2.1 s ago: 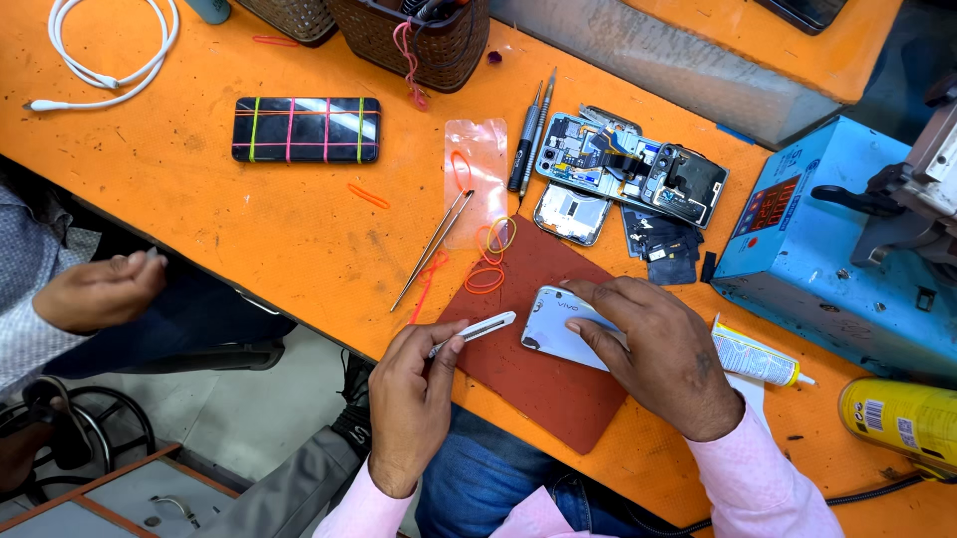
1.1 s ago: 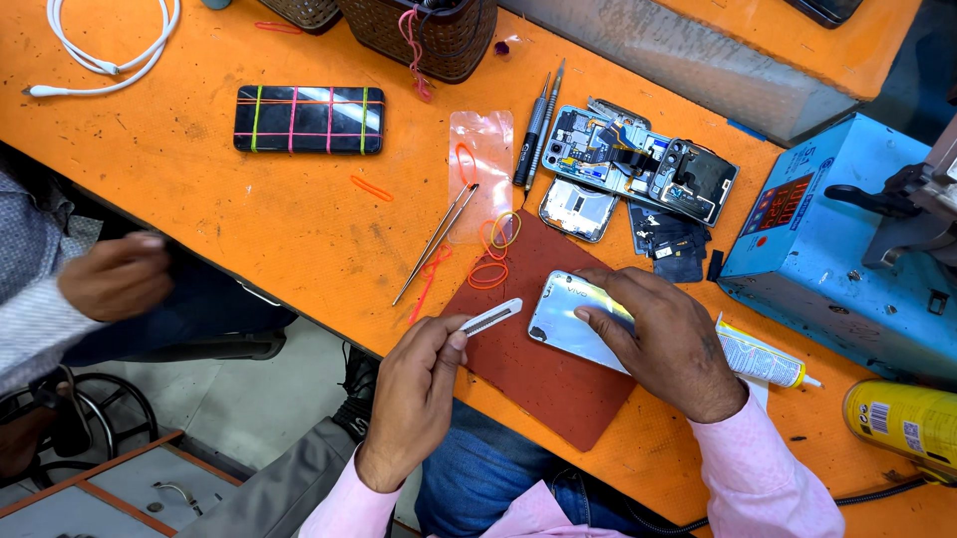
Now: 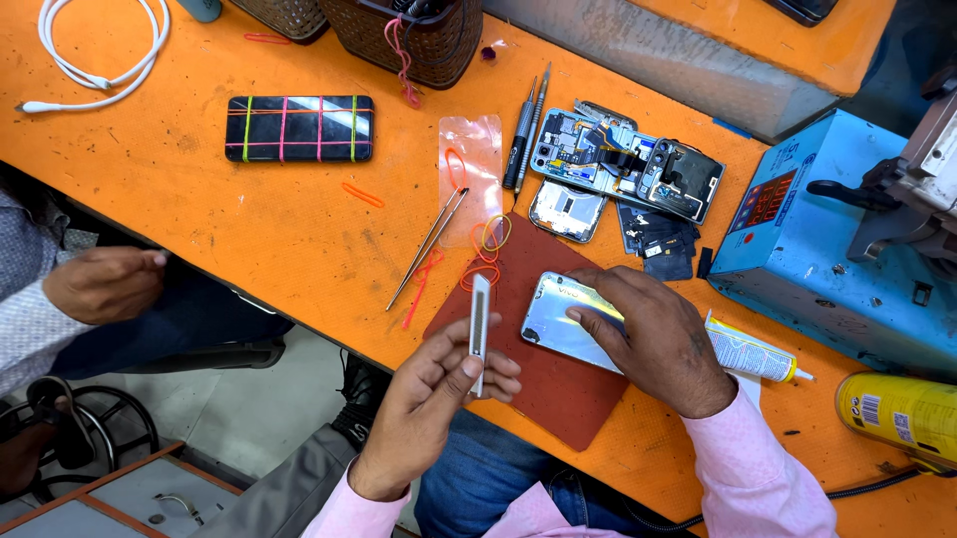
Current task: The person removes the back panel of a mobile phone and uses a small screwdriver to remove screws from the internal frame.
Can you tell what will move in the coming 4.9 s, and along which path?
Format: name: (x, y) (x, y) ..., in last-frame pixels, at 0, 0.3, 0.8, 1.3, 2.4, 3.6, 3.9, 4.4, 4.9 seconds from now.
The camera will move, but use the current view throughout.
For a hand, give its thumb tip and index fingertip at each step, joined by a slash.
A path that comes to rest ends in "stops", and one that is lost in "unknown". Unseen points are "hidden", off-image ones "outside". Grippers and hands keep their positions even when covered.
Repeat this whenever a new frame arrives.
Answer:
silver-blue Vivo smartphone: (583, 324) (584, 324) (584, 325) (582, 327) (595, 322) (620, 318) (624, 323) (619, 335) (608, 347)
slim silver utility knife: (478, 335) (490, 339) (458, 295) (464, 305) hidden hidden hidden hidden (520, 336)
left hand: (474, 359)/(495, 322) (482, 366)/(509, 341) (452, 328)/(453, 282) (502, 304)/(499, 278) (552, 296)/(548, 271) (579, 296)/(575, 272) (584, 304)/(580, 280) (576, 314)/(584, 296) (569, 334)/(575, 316)
right hand: (573, 316)/(575, 278) (574, 316)/(576, 279) (576, 315)/(577, 280) (574, 325)/(575, 286) (627, 318)/(667, 256) (625, 309)/(646, 267) (625, 315)/(648, 272) (629, 325)/(648, 288) (626, 340)/(634, 302)

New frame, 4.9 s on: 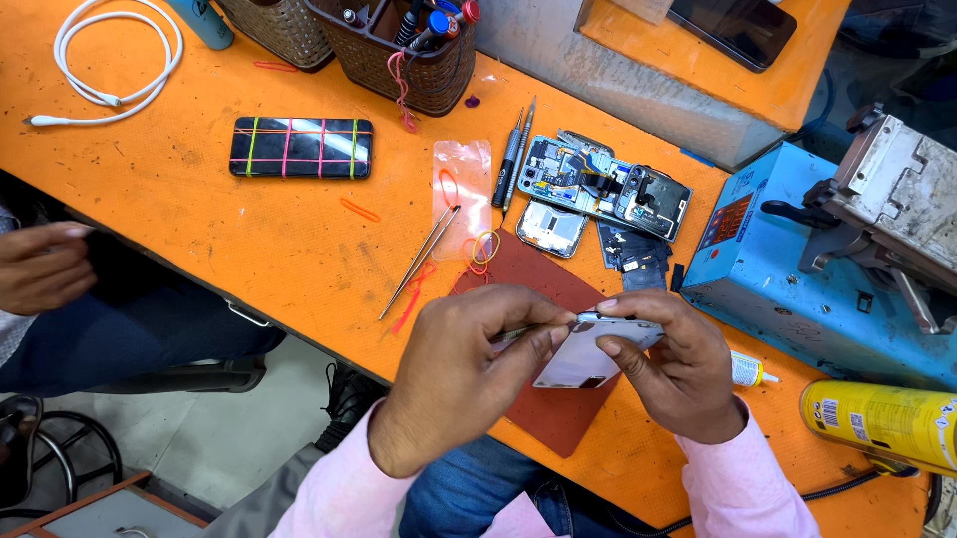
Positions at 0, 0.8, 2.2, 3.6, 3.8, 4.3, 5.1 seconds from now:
silver-blue Vivo smartphone: (591, 350) (594, 366) (582, 368) (575, 376) (578, 383) (577, 405) (573, 400)
slim silver utility knife: (511, 336) (504, 370) hidden (395, 393) (397, 402) hidden hidden
left hand: (555, 333)/(560, 318) (550, 376)/(550, 366) (518, 385)/(525, 365) (537, 414)/(541, 385) (542, 418)/(544, 389) (543, 441)/(547, 409) (544, 440)/(546, 412)
right hand: (606, 347)/(612, 311) (594, 365)/(597, 335) (567, 370)/(575, 329) (558, 378)/(591, 376) (558, 381)/(594, 382) (563, 418)/(594, 399) (559, 415)/(585, 393)

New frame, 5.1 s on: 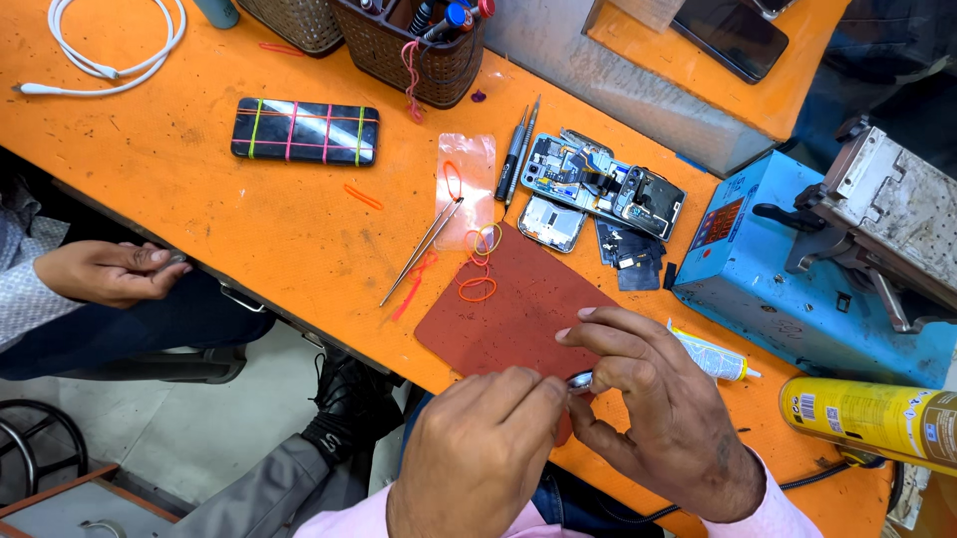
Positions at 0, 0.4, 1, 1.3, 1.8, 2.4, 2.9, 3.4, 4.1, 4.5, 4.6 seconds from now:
silver-blue Vivo smartphone: (580, 383) (587, 370) (604, 373) (603, 381) (602, 382) (595, 392) (593, 396) (593, 397) (596, 395) (582, 383) (572, 371)
slim silver utility knife: hidden (407, 398) (413, 396) hidden hidden hidden hidden hidden hidden (471, 336) (480, 322)
left hand: (552, 422)/(555, 394) (547, 415)/(560, 381) (548, 408)/(558, 381) (558, 414)/(555, 389) (554, 424)/(558, 385) (558, 432)/(563, 394) (554, 431)/(555, 399) (542, 429)/(542, 401) (547, 438)/(548, 410) (526, 339)/(527, 322) (534, 321)/(534, 303)
right hand: (564, 400)/(596, 374) (564, 392)/(596, 370) (570, 407)/(603, 389) (579, 406)/(603, 387) (584, 401)/(609, 388) (588, 408)/(611, 391) (589, 407)/(618, 395) (589, 413)/(622, 403) (592, 417)/(627, 405) (570, 401)/(607, 381) (563, 389)/(597, 364)

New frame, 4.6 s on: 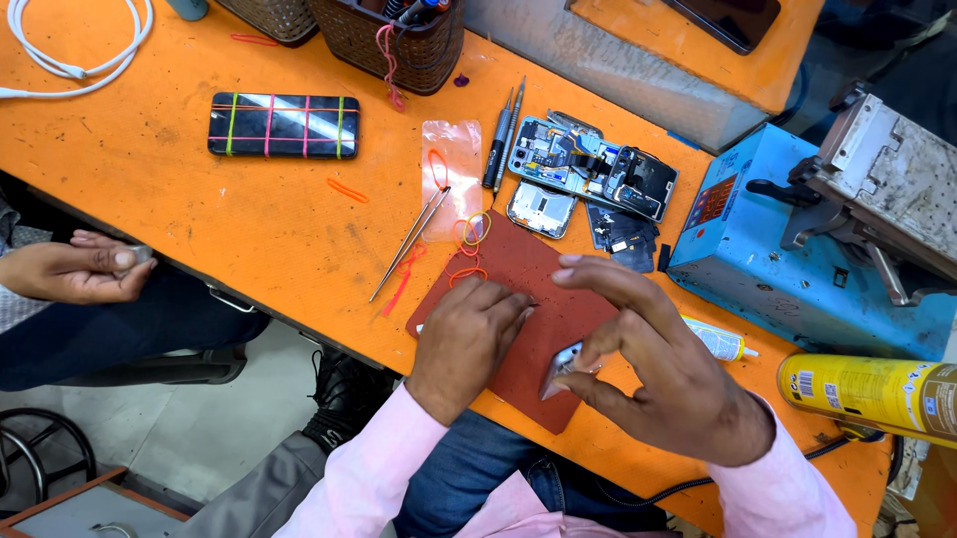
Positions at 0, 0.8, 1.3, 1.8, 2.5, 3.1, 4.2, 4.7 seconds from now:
silver-blue Vivo smartphone: (565, 368) (569, 373) (542, 364) (526, 396) (468, 371) (372, 332) (572, 356) (583, 363)
slim silver utility knife: (473, 318) hidden hidden (520, 322) stops
left hand: (528, 315)/(528, 296) (537, 419)/(588, 314) (497, 360)/(541, 282) (485, 313)/(578, 312) (372, 346)/(457, 294) (260, 304)/(322, 220) (595, 374)/(544, 306) (595, 402)/(543, 334)
right hand: (557, 385)/(591, 360) (579, 439)/(572, 412) (576, 373)/(577, 318) (555, 377)/(573, 326) (485, 419)/(470, 352) (405, 406)/(399, 297) (585, 400)/(578, 334) (590, 406)/(588, 360)

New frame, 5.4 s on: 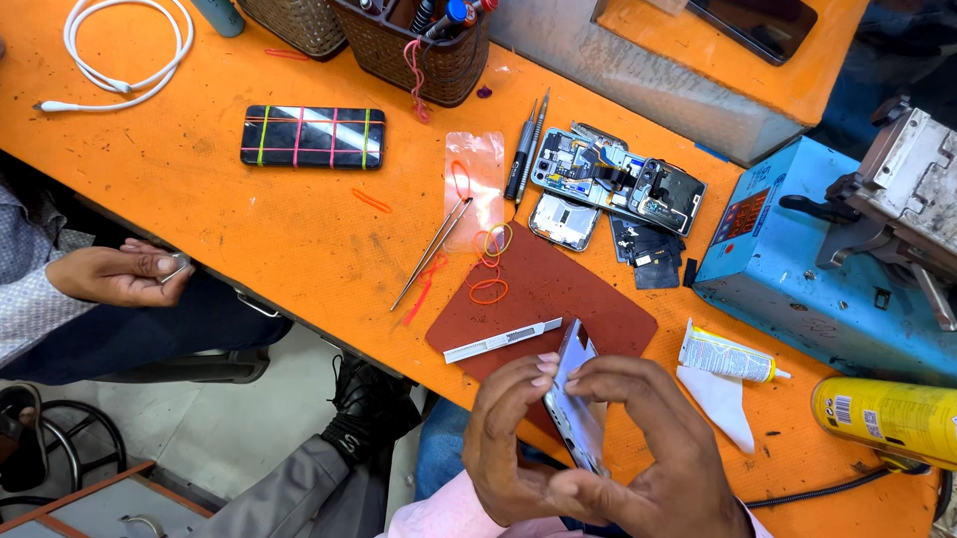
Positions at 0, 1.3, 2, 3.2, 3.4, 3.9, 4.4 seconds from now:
left hand: (603, 445)/(535, 373) (629, 455)/(549, 394) (626, 440)/(558, 394) (634, 471)/(558, 420) (627, 459)/(560, 419) (661, 496)/(569, 426) (651, 508)/(563, 423)
right hand: (557, 483)/(582, 390) (593, 448)/(596, 427) (599, 443)/(602, 420) (590, 456)/(597, 433) (592, 453)/(599, 434) (602, 442)/(607, 431) (587, 483)/(608, 432)

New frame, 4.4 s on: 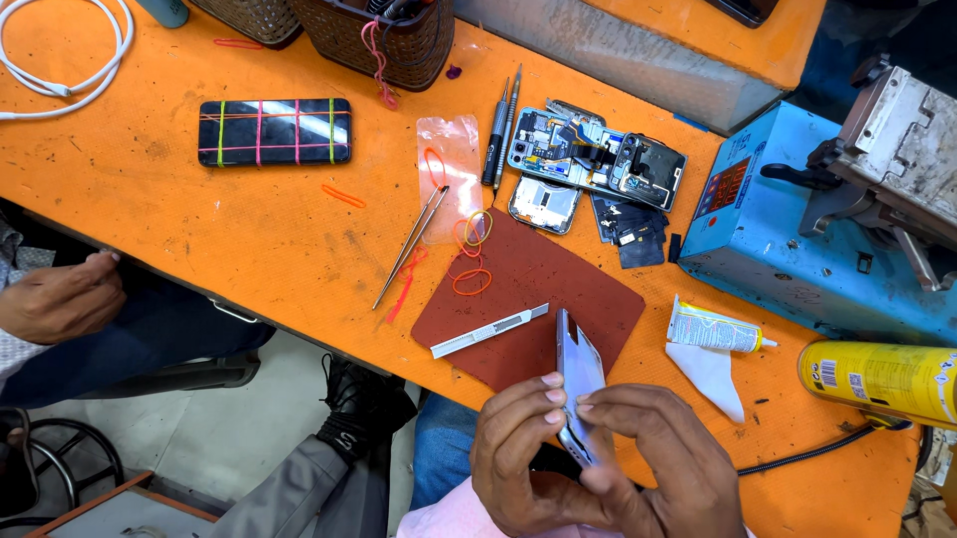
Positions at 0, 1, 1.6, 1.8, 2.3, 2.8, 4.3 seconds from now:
silver-blue Vivo smartphone: (580, 383) (546, 400) (553, 358) (557, 354) (570, 356) (570, 356) (576, 362)
left hand: (643, 490)/(550, 412) (574, 344)/(562, 309) (548, 359)/(548, 329) (554, 366)/(549, 331) (570, 377)/(562, 342) (568, 380)/(563, 339) (572, 381)/(568, 347)
right hand: (578, 470)/(597, 415) (569, 406)/(576, 335) (563, 368)/(583, 311) (564, 372)/(590, 316) (573, 379)/(601, 334) (571, 378)/(596, 334) (572, 379)/(599, 354)

